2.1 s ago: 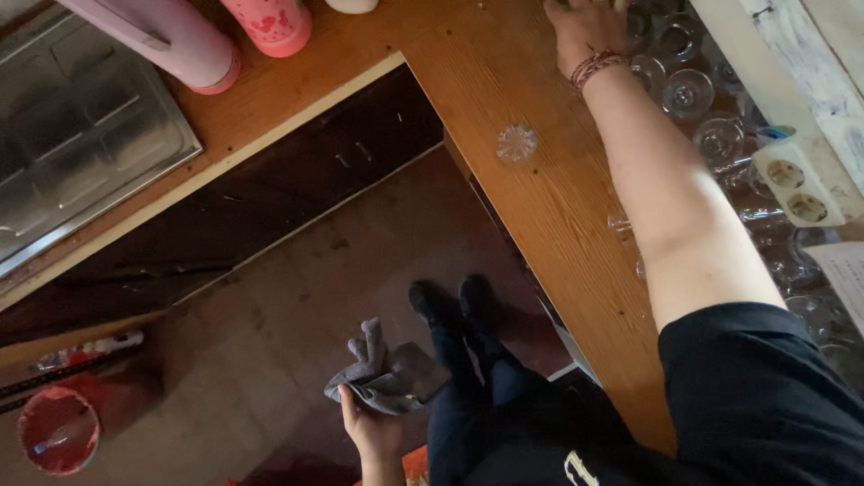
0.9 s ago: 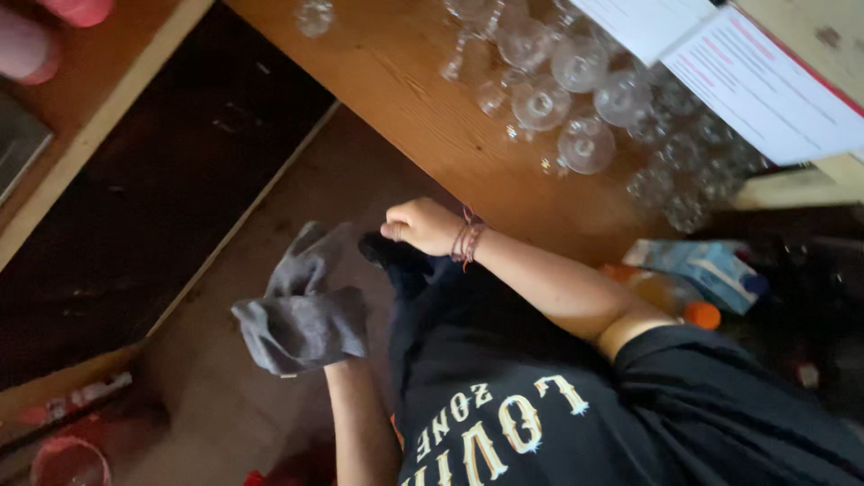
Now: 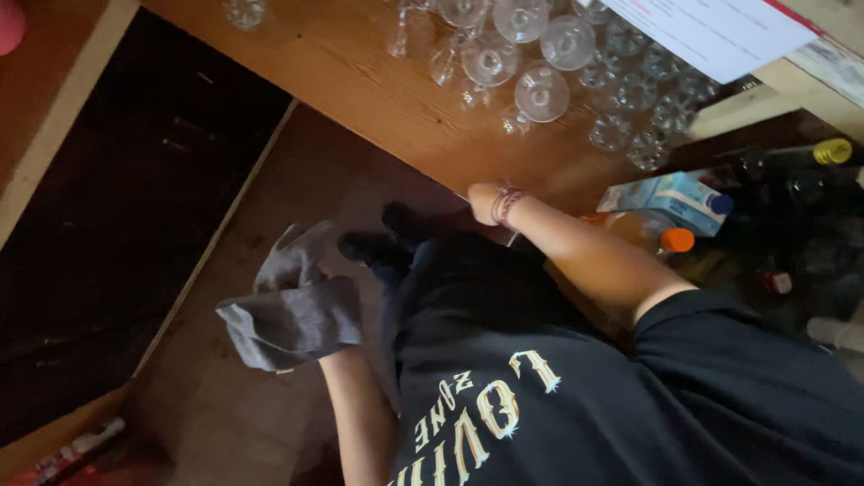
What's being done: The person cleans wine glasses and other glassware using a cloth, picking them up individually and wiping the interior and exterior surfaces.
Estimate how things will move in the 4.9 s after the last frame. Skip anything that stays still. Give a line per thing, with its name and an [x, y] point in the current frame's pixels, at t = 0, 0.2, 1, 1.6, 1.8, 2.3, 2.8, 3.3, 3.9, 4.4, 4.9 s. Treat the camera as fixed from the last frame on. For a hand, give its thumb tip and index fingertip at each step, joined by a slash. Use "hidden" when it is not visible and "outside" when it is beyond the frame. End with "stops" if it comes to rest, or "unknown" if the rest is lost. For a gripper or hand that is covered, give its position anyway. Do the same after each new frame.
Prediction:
gray cloth: [289, 311] [290, 314] [304, 315] [325, 269] [331, 273] [336, 284] [329, 274] [298, 269] [276, 323] [310, 299] [314, 289]
clear stemmed wine glass: [531, 107] [531, 107] [531, 106] [359, 224] [341, 246] [323, 268] [308, 269] [273, 284] [254, 312] [222, 319] [247, 288]
left hand: [309, 273]/[309, 249] [309, 274]/[310, 250] [323, 280]/[328, 255] [296, 258]/[312, 238] [315, 262]/[328, 250] [328, 273]/[325, 260] [309, 271]/[328, 265] [338, 271]/[295, 260] [320, 288]/[263, 282] [310, 289]/[283, 289] [296, 296]/[286, 276]
right hand: [481, 207]/[482, 206] [499, 192]/[505, 192] [524, 107]/[528, 101] [362, 215]/[355, 219] [348, 239]/[351, 243] [348, 242]/[344, 251] [348, 239]/[338, 247] [314, 252]/[304, 244] [301, 274]/[304, 266] [286, 240]/[283, 239] [303, 218]/[302, 218]

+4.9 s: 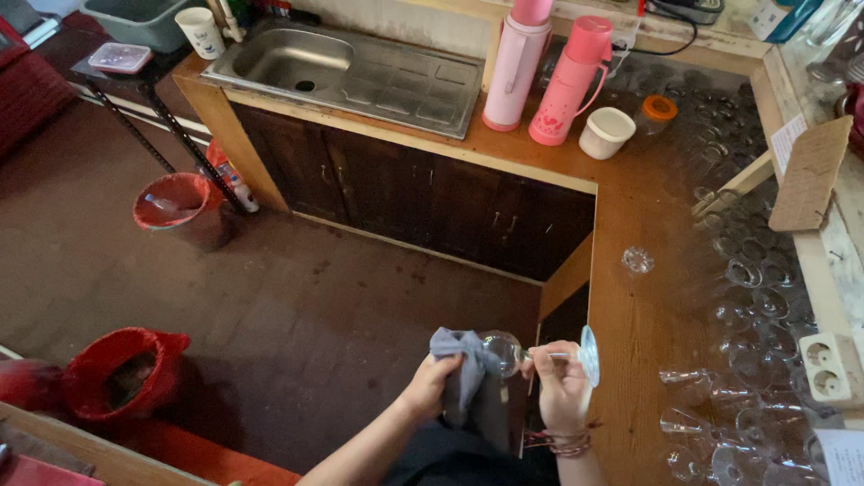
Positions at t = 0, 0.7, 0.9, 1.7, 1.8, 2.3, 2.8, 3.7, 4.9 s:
gray cloth: [466, 367] [482, 365] [473, 377] [495, 369] [495, 367] [502, 371] [500, 371] [481, 396] [439, 385]
clear stemmed wine glass: [524, 355] [549, 361] [537, 380] [565, 367] [567, 365] [574, 369] [568, 379] [551, 395] [548, 399]
left hand: [460, 354]/[469, 339] [480, 363]/[486, 351] [464, 340]/[479, 341] [485, 364]/[501, 358] [497, 384]/[508, 367] [501, 384]/[513, 367] [491, 368]/[505, 363] [470, 360]/[493, 367] [426, 363]/[448, 360]
right hand: [543, 358]/[540, 355] [560, 358]/[560, 357] [541, 384]/[539, 379] [578, 374]/[573, 364] [588, 360]/[583, 356] [585, 366]/[580, 360] [565, 385]/[568, 374] [550, 397]/[553, 390] [538, 404]/[551, 403]

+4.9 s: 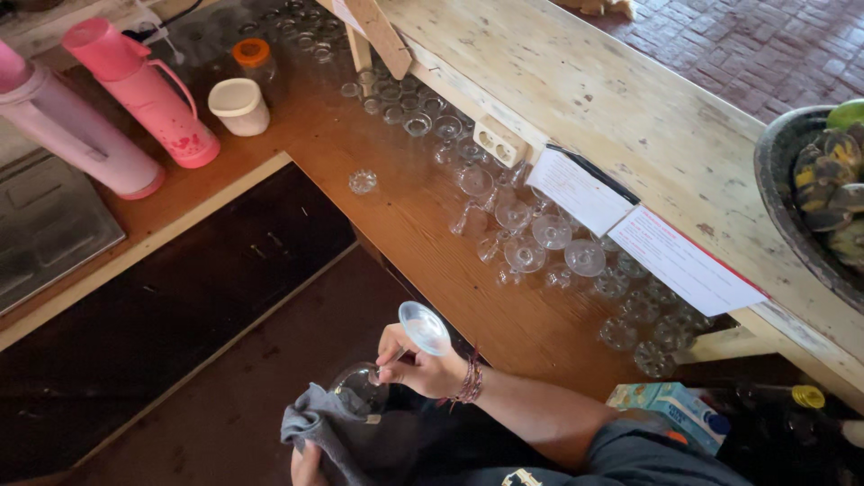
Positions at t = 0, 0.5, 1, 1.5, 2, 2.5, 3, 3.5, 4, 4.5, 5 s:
gray cloth: [337, 432] [337, 445] [339, 448] [338, 449] [344, 439] [291, 430] [278, 436] [271, 440] [271, 446] [285, 448] [268, 451]
clear stemmed wine glass: [381, 370] [381, 379] [378, 377] [375, 381] [384, 355] [401, 289] [420, 197] [413, 193] [409, 200] [442, 252] [488, 313]
left hand: [307, 437]/[324, 407] [300, 440]/[320, 404] [302, 444]/[325, 411] [306, 451]/[318, 412] [331, 436]/[329, 412] [284, 438]/[281, 426] [230, 468]/[247, 432] [223, 458]/[241, 424] [227, 453]/[242, 420] stops
right hand: [378, 383]/[386, 368] [376, 388]/[385, 377] [378, 387]/[379, 374] [384, 390]/[382, 377] [387, 349]/[390, 355] [406, 277]/[405, 282] [410, 202]/[410, 203] [405, 189]/[404, 192] [403, 201]/[403, 199] [437, 254]/[439, 254] [477, 312]/[478, 309]

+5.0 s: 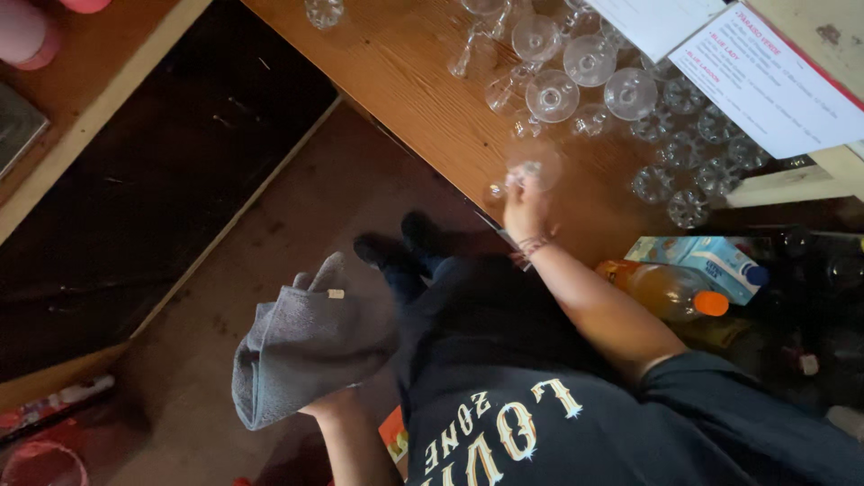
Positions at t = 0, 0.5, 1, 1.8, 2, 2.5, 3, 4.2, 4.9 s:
gray cloth: [308, 344] [311, 351] [310, 348] [311, 342] [318, 335] [331, 332] [327, 331] [333, 321] [329, 337]
clear stemmed wine glass: [522, 175] [588, 147] [579, 134] [575, 142] [575, 142] [575, 142] [575, 142] hidden hidden
clear glass tumbler: [651, 185] [651, 185] [651, 185] [651, 185] [651, 185] [651, 185] [636, 181] [340, 310] [321, 332]
left hand: [271, 352]/[278, 323] [272, 357]/[278, 328] [275, 351]/[281, 323] [278, 339]/[286, 314] [282, 336]/[291, 311] [293, 330]/[303, 305] [294, 328]/[304, 305] [306, 333]/[316, 306] [330, 336]/[330, 313]
right hand: [509, 178]/[510, 173] [574, 150]/[573, 148] [570, 142]/[568, 134] [560, 166]/[583, 165] [579, 182]/[603, 187] [603, 184]/[639, 211] [604, 176]/[646, 196] [375, 318]/[365, 274] [335, 307]/[332, 256]

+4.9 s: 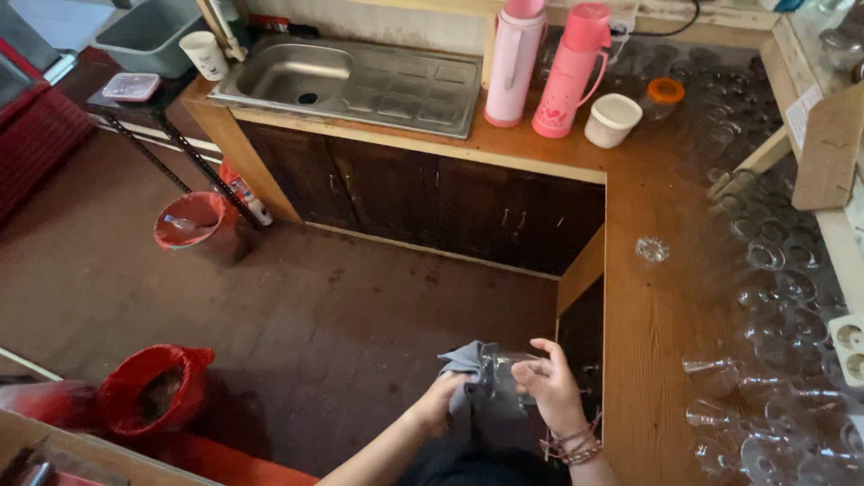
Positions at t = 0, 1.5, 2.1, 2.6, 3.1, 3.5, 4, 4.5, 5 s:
gray cloth: [466, 375] [470, 390] [471, 354] [468, 347] [473, 364] [469, 369] [468, 369] [460, 354] [481, 354]
clear glass tumbler: [505, 377] [499, 384] [520, 366] [515, 364] [518, 391] [514, 379] [509, 376] [501, 385] [518, 375]
left hand: [471, 376]/[481, 365] [471, 356]/[491, 371] [492, 366]/[493, 355] [488, 367]/[490, 362] [484, 366]/[493, 360] [475, 363]/[479, 353] [475, 359]/[484, 346] [469, 346]/[477, 345] [487, 374]/[489, 353]
right hand: [511, 373]/[528, 344] [483, 414]/[495, 361] [512, 382]/[534, 356] [528, 370]/[528, 363] [492, 421]/[512, 365] [497, 405]/[529, 348] [490, 403]/[528, 340] [483, 405]/[519, 353] [493, 408]/[530, 343]

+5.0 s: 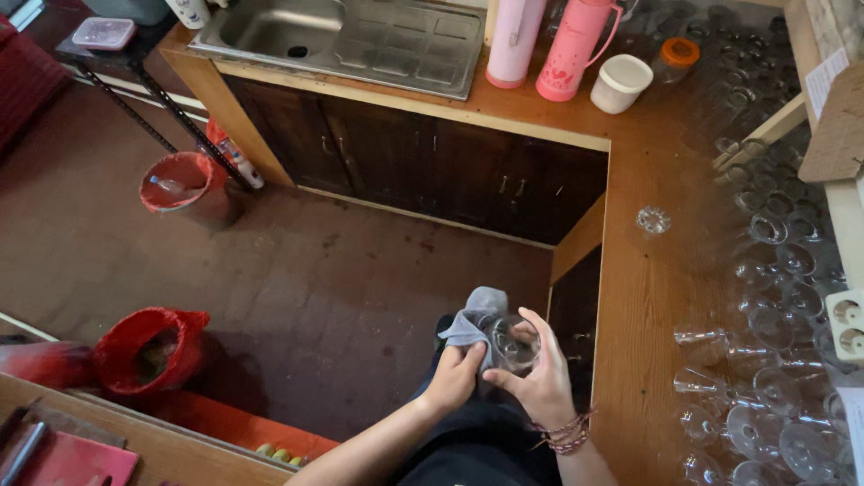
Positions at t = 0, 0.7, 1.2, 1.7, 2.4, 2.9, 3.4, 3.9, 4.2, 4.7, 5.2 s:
gray cloth: [475, 321] [469, 318] [489, 336] [495, 344] [490, 347] [507, 368] [496, 348] [489, 353] [487, 340] [479, 351] [486, 349]
clear glass tumbler: [513, 343] [510, 347] [535, 356] [531, 354] [518, 357] [535, 370] [526, 355] [521, 357] [522, 349] [515, 354] [516, 357]
left hand: [480, 342]/[483, 321] [486, 338]/[482, 324] [508, 354]/[509, 358] [513, 374]/[519, 355] [482, 340]/[503, 352] [517, 405]/[524, 378] [511, 382]/[520, 359] [496, 350]/[509, 356] [499, 352]/[506, 356] [484, 342]/[497, 353] [498, 367]/[501, 367]
right hand: [485, 374]/[525, 312] [498, 378]/[508, 324] [520, 378]/[533, 335] [563, 338]/[526, 337] [511, 389]/[516, 343] [562, 342]/[525, 354] [552, 356]/[528, 339] [513, 382]/[523, 350] [547, 357]/[532, 326] [507, 382]/[520, 343] [536, 349]/[516, 341]

